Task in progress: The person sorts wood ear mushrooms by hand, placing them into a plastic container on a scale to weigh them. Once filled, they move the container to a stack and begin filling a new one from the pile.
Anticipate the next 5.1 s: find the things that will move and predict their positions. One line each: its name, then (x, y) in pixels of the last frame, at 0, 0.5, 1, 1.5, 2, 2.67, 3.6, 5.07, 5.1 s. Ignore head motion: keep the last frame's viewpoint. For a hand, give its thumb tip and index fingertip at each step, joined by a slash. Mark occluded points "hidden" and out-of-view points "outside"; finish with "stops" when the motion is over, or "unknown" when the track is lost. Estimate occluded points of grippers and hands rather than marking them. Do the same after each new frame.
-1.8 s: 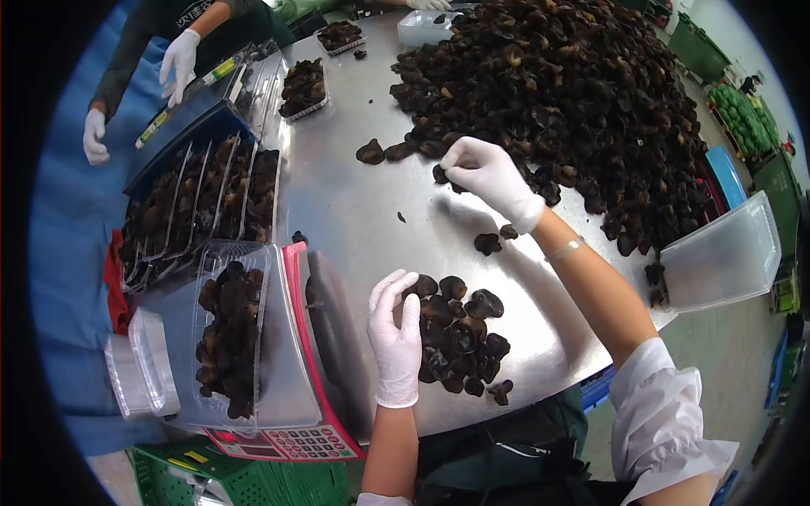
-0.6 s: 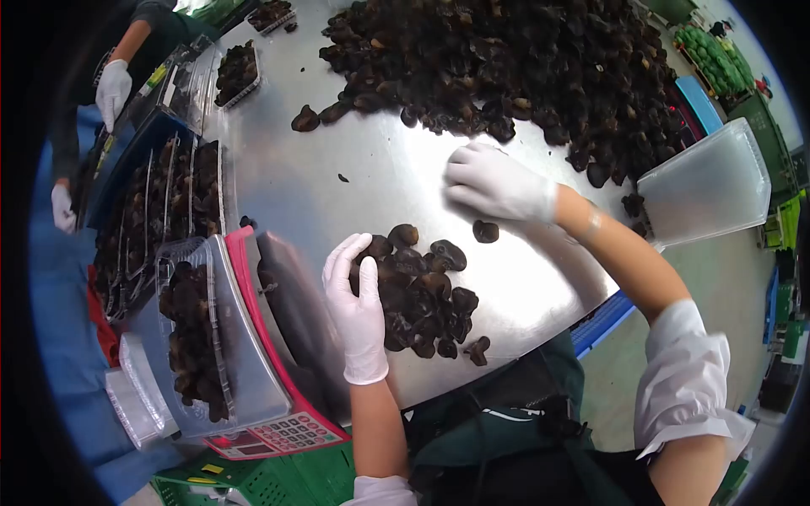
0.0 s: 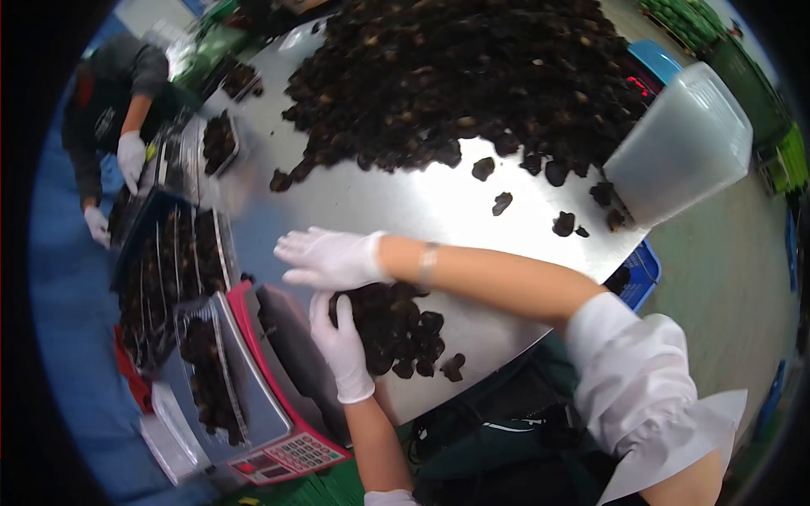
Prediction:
bunch of wood ear mushrooms: (392, 326) (392, 326) (392, 326) (392, 326) (392, 326) (392, 326) (387, 331) (214, 395) (216, 392)
left hand: (342, 299)/(337, 287) (346, 299)/(341, 280) (348, 300)/(340, 280) (345, 300)/(338, 282) (477, 391)/(494, 380) (417, 371)/(420, 355) (339, 342)/(312, 306) (211, 428)/(168, 413) (210, 427)/(169, 414)
right hand: (289, 279)/(279, 252) (494, 201)/(513, 160) (646, 252)/(649, 260) (511, 255)/(489, 216) (511, 354)/(511, 304) (507, 288)/(517, 239) (408, 322)/(377, 296) (206, 412)/(176, 411) (206, 407)/(178, 407)

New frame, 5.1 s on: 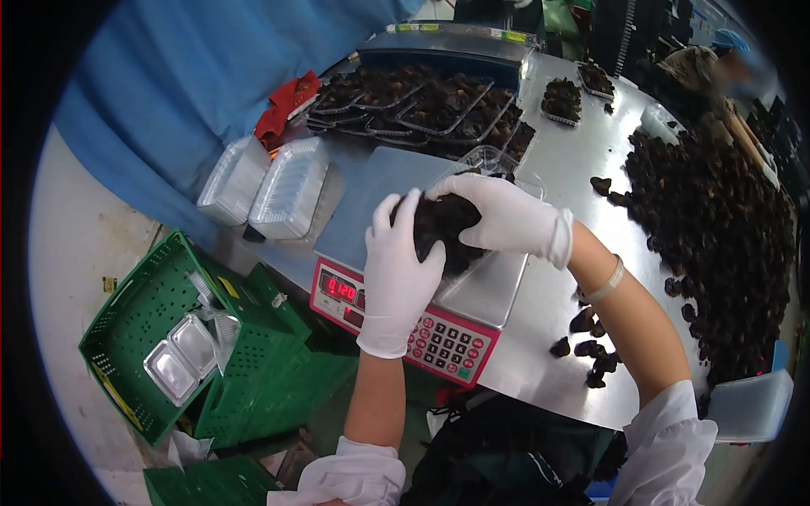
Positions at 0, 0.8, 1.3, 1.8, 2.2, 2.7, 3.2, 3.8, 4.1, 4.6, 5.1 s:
clear plastic container: hidden (290, 182) (293, 186) (337, 43) (613, 232) (616, 235) (616, 235) (616, 235) (616, 235) (602, 229) (586, 269)
small handful of wood ear mushrooms: hidden (597, 231) (638, 294) (631, 335) (626, 351) (629, 352) (629, 352) hidden hidden hidden hidden
bunch of wood ear mushrooms: (590, 339) (590, 339) (590, 339) (590, 339) (590, 339) (590, 339) (590, 339) (609, 311) (612, 242) (570, 314) (570, 314)
left hand: (436, 244)/(417, 185) (300, 189)/(284, 181) (302, 193)/(298, 202) (268, 104)/(283, 89) (602, 261)/(603, 252) (600, 308)/(603, 285) (579, 383)/(576, 303) (598, 333)/(610, 284) (601, 262)/(606, 218) (574, 282)/(578, 259) (580, 347)/(582, 335)
right hand: (465, 232)/(431, 195) (601, 235)/(578, 195) (640, 299)/(630, 263) (624, 346)/(619, 313) (618, 364)/(627, 320) (614, 317)/(611, 289) (620, 400)/(657, 321) (612, 329)/(617, 292) (615, 258)/(614, 221) (622, 340)/(625, 305) (619, 264)/(622, 257)

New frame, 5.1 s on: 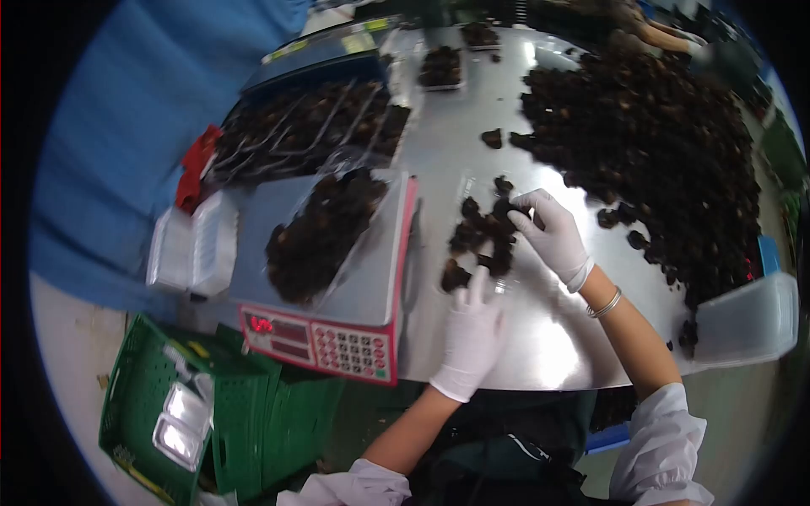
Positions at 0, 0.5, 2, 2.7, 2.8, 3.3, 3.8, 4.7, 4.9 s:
clear plastic container: (324, 233) (324, 233) (324, 233) (324, 233) (324, 233) (324, 233) (324, 233) (358, 244) (358, 245)
clear plastic container: (481, 234) (494, 274) stops
left hand: (501, 317)/(500, 304) (380, 344)/(383, 326) (206, 242)/(217, 223) (268, 251)/(270, 229) (269, 244)/(269, 226) (324, 179)/(329, 167) (262, 203)/(270, 195) (306, 277)/(305, 271) (314, 277)/(308, 265)
right hand: (512, 217)/(515, 208) (459, 253)/(456, 239) (397, 192)/(402, 190) (380, 259)/(381, 252) (377, 259)/(377, 251) (404, 252)/(396, 241) (410, 263)/(397, 255) (407, 245)/(406, 258) (394, 242)/(405, 257)

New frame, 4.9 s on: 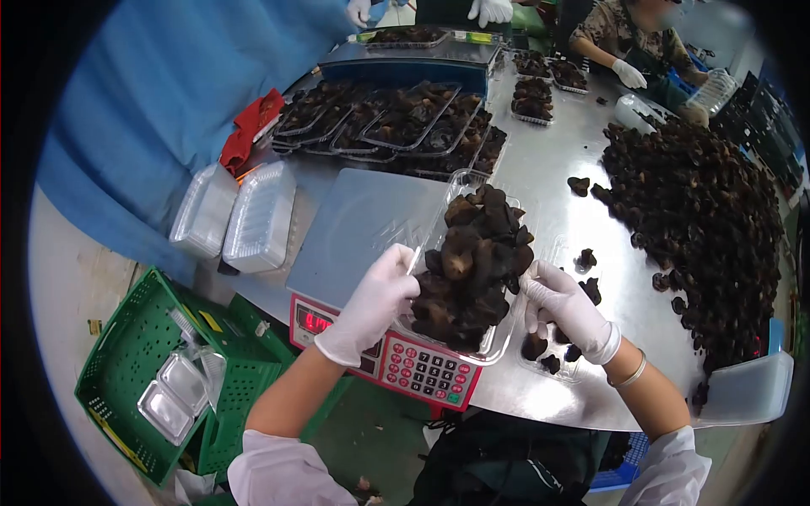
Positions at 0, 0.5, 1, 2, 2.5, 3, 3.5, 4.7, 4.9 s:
clear plastic container: (471, 268) (393, 123) (389, 106) (407, 114) stops
clear plastic container: (563, 319) (563, 319) (563, 319) (569, 303) (483, 275) stops
bunch of wood ear mushrooms: (557, 331) (557, 331) (557, 331) (571, 296) (482, 273) stops
loose cluster of wood ear mushrooms: hidden hidden hidden hidden hidden (653, 286) (623, 335) (615, 355) (615, 355)
left hand: (418, 292)/(415, 278) (345, 144)/(349, 126) (353, 107)/(358, 107) (492, 429)/(519, 427) (580, 384)/(594, 369) (578, 376)/(586, 350) (577, 364)/(597, 317) (555, 337)/(553, 309) (552, 338)/(553, 311)
right hand: (521, 276)/(523, 292) (634, 306)/(616, 294) (688, 388)/(671, 381) (612, 298)/(616, 307) (612, 235)/(609, 233) (667, 281)/(680, 251) (642, 336)/(661, 305) (583, 335)/(588, 306) (610, 313)/(601, 299)

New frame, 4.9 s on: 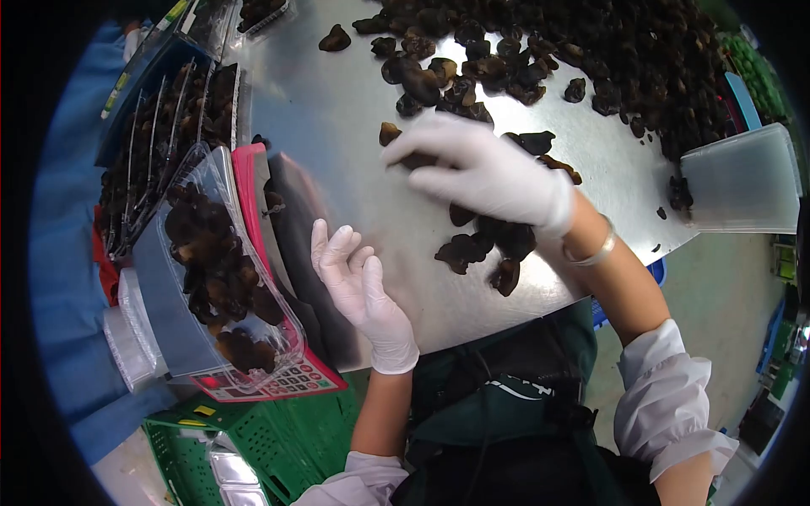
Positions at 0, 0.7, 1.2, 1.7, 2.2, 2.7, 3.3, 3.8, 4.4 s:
brown wood ear mushroom: hidden hidden (496, 280) (481, 294) (489, 278) (505, 313) (509, 305) hidden hidden
dark wood ear mushroom: hidden (533, 203) (533, 203) (572, 215) hidden hidden hidden hidden hidden
left hand: (371, 259)/(346, 227) (599, 355)/(610, 314) (496, 291)/(488, 280) (465, 307)/(474, 291) (488, 296)/(480, 279) (489, 327)/(508, 335) (502, 319)/(519, 322) (576, 303)/(596, 268) (499, 298)/(474, 251)
right hand: (426, 176)/(398, 166) (623, 348)/(594, 301) (654, 283)/(653, 270) (592, 215)/(578, 195) (664, 264)/(656, 253) (600, 257)/(601, 243) (574, 258)/(584, 233) (717, 285)/(724, 270) (551, 206)/(550, 148)

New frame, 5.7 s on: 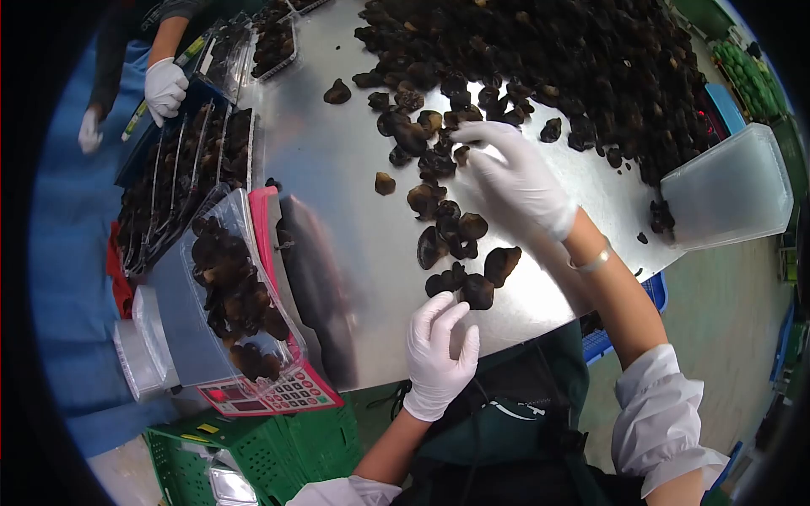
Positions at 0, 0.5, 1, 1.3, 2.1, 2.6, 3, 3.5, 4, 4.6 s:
loose cluster of wood ear mushrooms: (461, 250) (461, 250) (461, 250) (461, 250) (436, 258) stops
left hand: (472, 330)/(464, 308) (467, 328)/(453, 305) (469, 326)/(453, 304) (462, 327)/(450, 303) (411, 287)/(397, 262) (383, 239)/(369, 214) (385, 237)/(373, 214) (361, 232)/(355, 209) (373, 231)/(360, 207) (376, 233)/(367, 210)
right hand: (473, 160)/(463, 146) (456, 167)/(449, 157) (448, 155)/(446, 147) (598, 244)/(595, 231) (444, 273)/(427, 233) (460, 161)/(435, 142) (465, 199)/(444, 174) (382, 167)/(374, 148) (500, 166)/(483, 130) (448, 217)/(442, 202)

